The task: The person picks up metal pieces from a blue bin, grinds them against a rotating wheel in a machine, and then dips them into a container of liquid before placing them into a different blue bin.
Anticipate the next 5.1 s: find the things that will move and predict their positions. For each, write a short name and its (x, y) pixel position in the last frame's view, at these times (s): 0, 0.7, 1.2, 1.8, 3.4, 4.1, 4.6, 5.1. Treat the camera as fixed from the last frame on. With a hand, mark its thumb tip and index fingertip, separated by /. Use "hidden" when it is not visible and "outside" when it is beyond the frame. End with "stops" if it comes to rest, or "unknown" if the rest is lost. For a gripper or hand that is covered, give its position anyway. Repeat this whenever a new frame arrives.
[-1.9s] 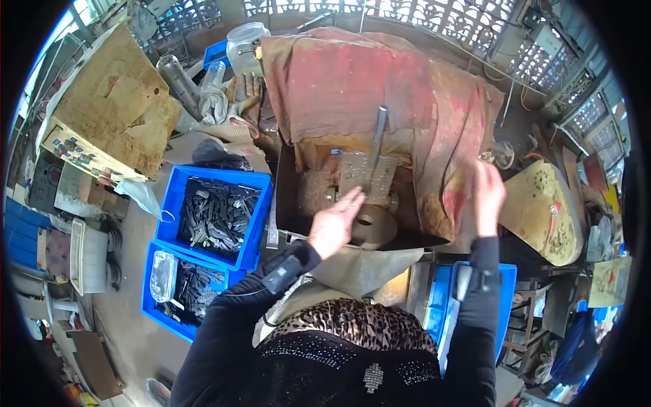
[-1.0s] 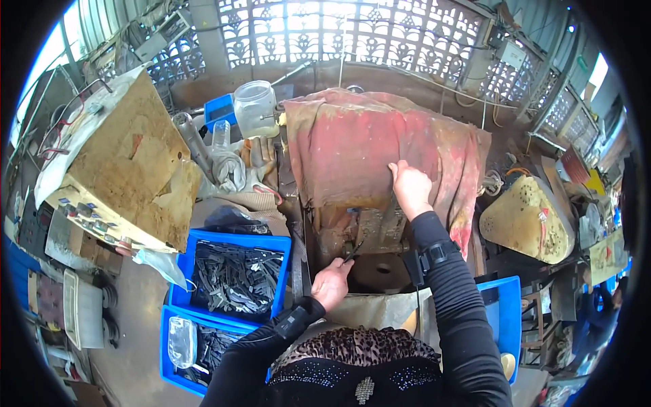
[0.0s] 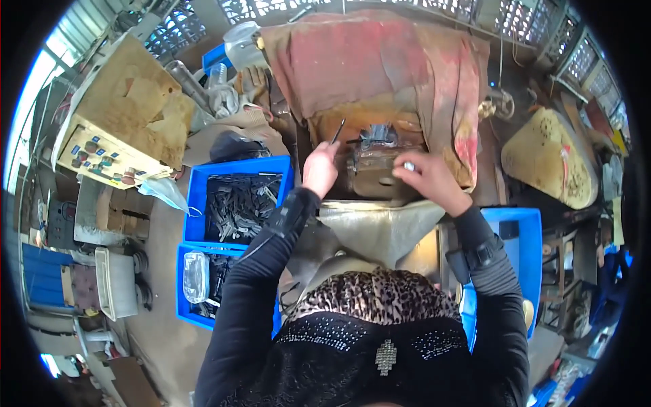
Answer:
hinged metal grinding fixture with lever handle: (384, 166) (392, 178) (392, 173) (392, 178) (378, 146) stops
ground metal blades: hidden (378, 165) (418, 170) (403, 246) (419, 69) (414, 47) (448, 140) (437, 152)
dark flat metal blade: (338, 131) (348, 157) (361, 159) (377, 161) hidden hidden hidden hidden
left hand: (329, 160)/(337, 144) (349, 182)/(344, 182) (396, 193)/(394, 184) (351, 166)/(364, 159) (233, 227)/(234, 220) (227, 245)/(227, 237) (234, 226)/(225, 220) (248, 221)/(243, 221)
right hand: (397, 174)/(401, 166) (394, 248)/(397, 236) (407, 171)/(409, 166) (397, 250)/(396, 235) (398, 82)/(402, 78) (393, 60)/(398, 57) (431, 146)/(436, 144) (431, 165)/(434, 167)

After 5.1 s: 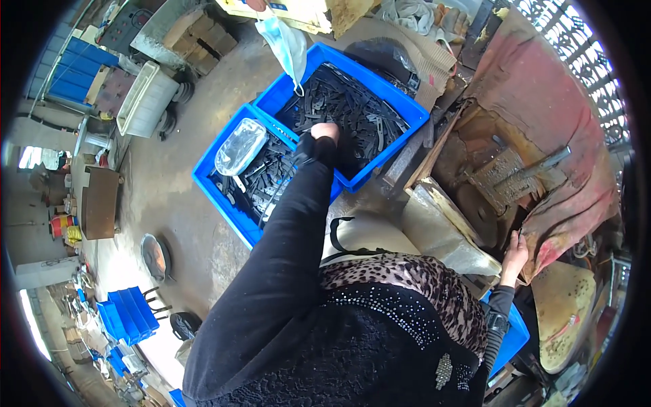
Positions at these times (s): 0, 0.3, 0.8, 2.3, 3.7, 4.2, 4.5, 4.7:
ground metal blades: (519, 221) (518, 220) (519, 224) (512, 221) (511, 220) (510, 221) (517, 225) (561, 202)
dark flat metal blade: hidden (339, 128) (478, 149) (467, 168) stops
left hand: (330, 130)/(325, 126) (341, 125)/(339, 115) (439, 157)/(469, 147) (451, 174)/(452, 174) (451, 176)/(452, 175) unknown
right hand: (514, 233)/(513, 234) (512, 230)/(511, 231) (510, 231)/(507, 227) (507, 227)/(502, 226) (504, 227)/(501, 234) (503, 227)/(500, 232) (507, 228)/(505, 231) (550, 202)/(547, 201)

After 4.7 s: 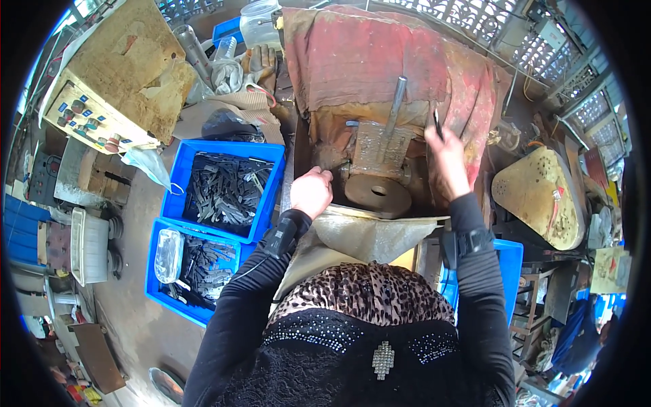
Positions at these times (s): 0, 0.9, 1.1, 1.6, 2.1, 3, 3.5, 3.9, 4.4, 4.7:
hinged metal grinding fixture with lever handle: (381, 150) (382, 148) (383, 149) (382, 148) (382, 150) (380, 180) (387, 189) (389, 189) stops
ground metal blades: (438, 124) (404, 71) (404, 72) (404, 71) (405, 69) (404, 208) (387, 258) (385, 258) (429, 206) (416, 182)
dark flat metal blade: hidden hidden hidden hidden hidden hidden (373, 168) (365, 169) (364, 161) (402, 188)
dark flat metal blade: (337, 168) hidden hidden hidden hidden (358, 134) (345, 155) (345, 155) (349, 160) (388, 172)
left hand: (327, 182)/(328, 181) (328, 187)/(329, 186) (327, 187)/(329, 186) (328, 188)/(329, 187) (329, 185)/(331, 185) (338, 153)/(350, 144) (338, 173)/(336, 173) (337, 171)/(333, 171) (346, 176)/(342, 179) (380, 190)/(380, 188)
right hand: (427, 133)/(427, 134) (396, 77)/(400, 77) (396, 80)/(400, 79) (396, 78)/(400, 77) (396, 76)/(400, 77) (397, 215)/(401, 207) (381, 262)/(384, 254) (379, 263)/(382, 254) (412, 213)/(408, 214) (411, 175)/(407, 173)

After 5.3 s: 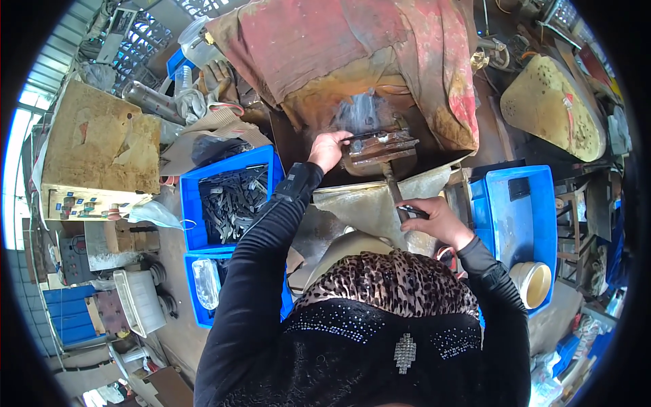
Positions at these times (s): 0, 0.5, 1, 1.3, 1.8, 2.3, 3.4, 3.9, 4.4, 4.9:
hinged metal grinding fixture with lever handle: (381, 151) (383, 152) (362, 148) (359, 119) (368, 113) stops
ground metal blades: (413, 212) (404, 227) (408, 138) (377, 29) (375, 13) (417, 106) (425, 122) (418, 124) (412, 127) (411, 126)
dark flat metal blade: hidden hidden hidden hidden hidden hidden hidden (211, 220) (236, 181) (272, 173)
left hand: (337, 145)/(349, 137) (341, 147)/(356, 139) (323, 173)/(329, 158) (321, 182)/(327, 164) (236, 224)/(238, 219) (214, 251)/(213, 245) (234, 226)/(233, 225) (212, 225)/(212, 225) (222, 183)/(222, 180) (261, 156)/(275, 158)
right hand: (402, 228)/(398, 208) (399, 236)/(395, 221) (401, 150)/(398, 132) (368, 42)/(368, 39) (368, 26)/(368, 25) (415, 116)/(417, 119) (422, 131)/(428, 135) (416, 132)/(419, 133) (409, 134)/(414, 135) (407, 133)/(411, 133)

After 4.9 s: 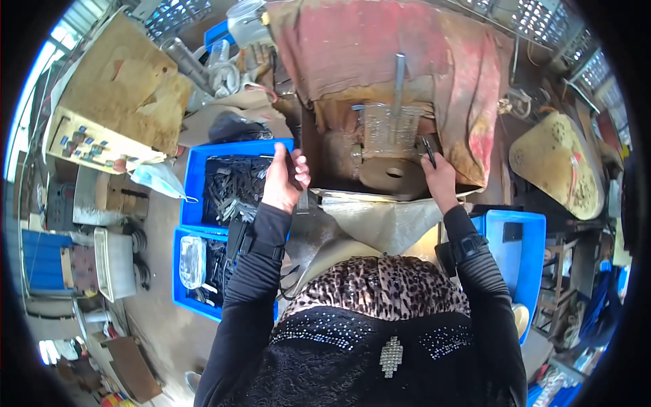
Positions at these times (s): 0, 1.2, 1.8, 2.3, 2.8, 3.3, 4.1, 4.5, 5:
hinged metal grinding fixture with lever handle: (392, 132) (392, 132) (392, 131) (392, 130) (391, 131) (392, 130) (391, 131) (394, 152) (396, 171)
ground metal blades: (429, 153) (427, 75) (399, 49) (399, 52) (399, 51) (399, 51) (397, 49) (423, 140) (402, 244)
dark flat metal blade: (290, 166) (345, 144) (342, 143) (341, 144) (342, 145) (342, 146) (341, 142) (356, 113) (354, 144)
left hand: (284, 147)/(297, 152) (332, 165)/(347, 147) (334, 162)/(345, 156) (334, 164)/(344, 158) (335, 164)/(345, 159) (336, 165)/(345, 159) (335, 161)/(343, 155) (348, 137)/(354, 122) (355, 160)/(349, 162)
right hand: (425, 158)/(427, 159) (418, 84)/(421, 78) (393, 57)/(399, 52) (392, 58)/(397, 55) (392, 58)/(397, 55) (392, 57)/(395, 54) (391, 57)/(396, 58) (413, 148)/(416, 144) (405, 248)/(404, 237)

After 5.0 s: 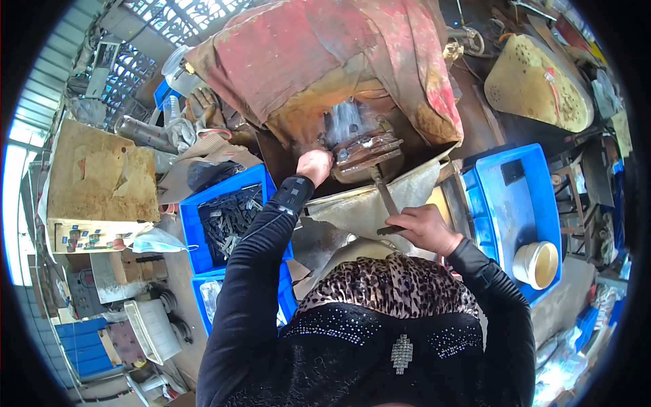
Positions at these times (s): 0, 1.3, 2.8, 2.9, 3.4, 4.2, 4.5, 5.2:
hinged metal grinding fixture with lever handle: (368, 158) (369, 156) (351, 120) (349, 121) (361, 118) stops
ground metal blades: (393, 229) (400, 225) (344, 22) (347, 24) (413, 91) (415, 114) stops
dark flat metal blade: (323, 146) (354, 142) hidden hidden hidden hidden hidden hidden
left hand: (329, 161)/(325, 165) (335, 153)/(348, 142) (234, 244)/(232, 236) (233, 244)/(231, 236) (251, 239)/(244, 238) (236, 243)/(235, 240) (239, 247)/(235, 243) (230, 247)/(229, 241)
right hand: (397, 232)/(392, 221) (396, 233)/(389, 219) (337, 36)/(337, 36) (340, 37)/(340, 36) (406, 105)/(406, 104) (411, 124)/(411, 126) stops

